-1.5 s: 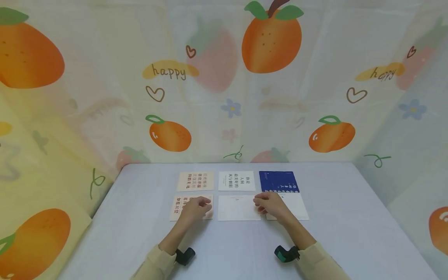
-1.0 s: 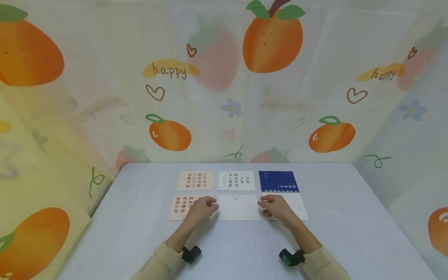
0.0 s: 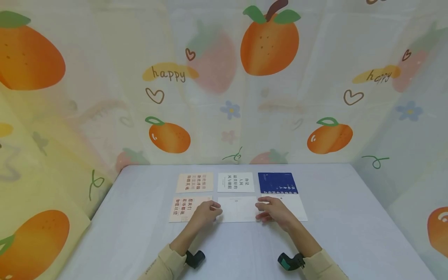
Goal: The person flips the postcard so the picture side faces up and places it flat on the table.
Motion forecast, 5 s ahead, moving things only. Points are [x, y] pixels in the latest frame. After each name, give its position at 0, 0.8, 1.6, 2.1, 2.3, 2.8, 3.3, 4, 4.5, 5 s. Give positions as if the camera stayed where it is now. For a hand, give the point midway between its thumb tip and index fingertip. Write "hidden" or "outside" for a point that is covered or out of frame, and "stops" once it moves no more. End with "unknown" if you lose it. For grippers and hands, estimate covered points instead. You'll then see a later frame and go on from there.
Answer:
red postcard with white back: [237, 209] [236, 210] [239, 208] [238, 207] [239, 207] [238, 208] [238, 207] [238, 200] [238, 195] [238, 193]
left hand: [217, 209] [215, 208] [215, 203] [213, 202] [213, 203] [215, 204] [214, 203] [213, 197] [213, 195] [212, 192]
right hand: [253, 202] [252, 202] [254, 199] [252, 200] [252, 201] [253, 200] [254, 199] [255, 193] [256, 191] [257, 189]

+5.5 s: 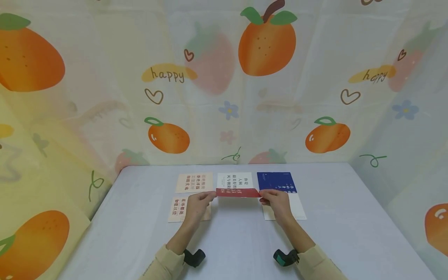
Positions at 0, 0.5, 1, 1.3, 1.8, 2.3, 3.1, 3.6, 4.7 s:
red postcard with white back: [238, 193] [238, 194] [239, 198] [238, 201] [237, 203] [237, 206] stops
left hand: [212, 193] [213, 198] [213, 200] [212, 202] [211, 205] [212, 208] [214, 210] [232, 204] [258, 207]
right hand: [256, 191] [256, 194] [256, 197] [255, 199] [254, 202] [253, 205] [258, 204] [273, 200] [296, 201]

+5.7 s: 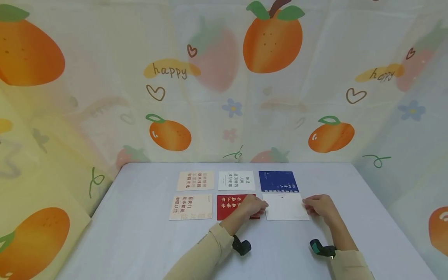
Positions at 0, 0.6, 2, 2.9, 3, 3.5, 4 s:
blue postcard with large white characters and white back: [286, 206] [286, 207] [286, 193] [286, 195] stops
left hand: [262, 206] [262, 205] [260, 192] [260, 194] stops
right hand: [301, 202] [300, 204] [304, 191] [303, 193] [302, 194] stops

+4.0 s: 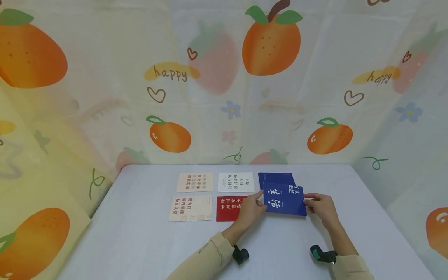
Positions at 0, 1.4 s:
blue postcard with large white characters and white back: [284, 199] [286, 208]
left hand: [259, 198] [261, 211]

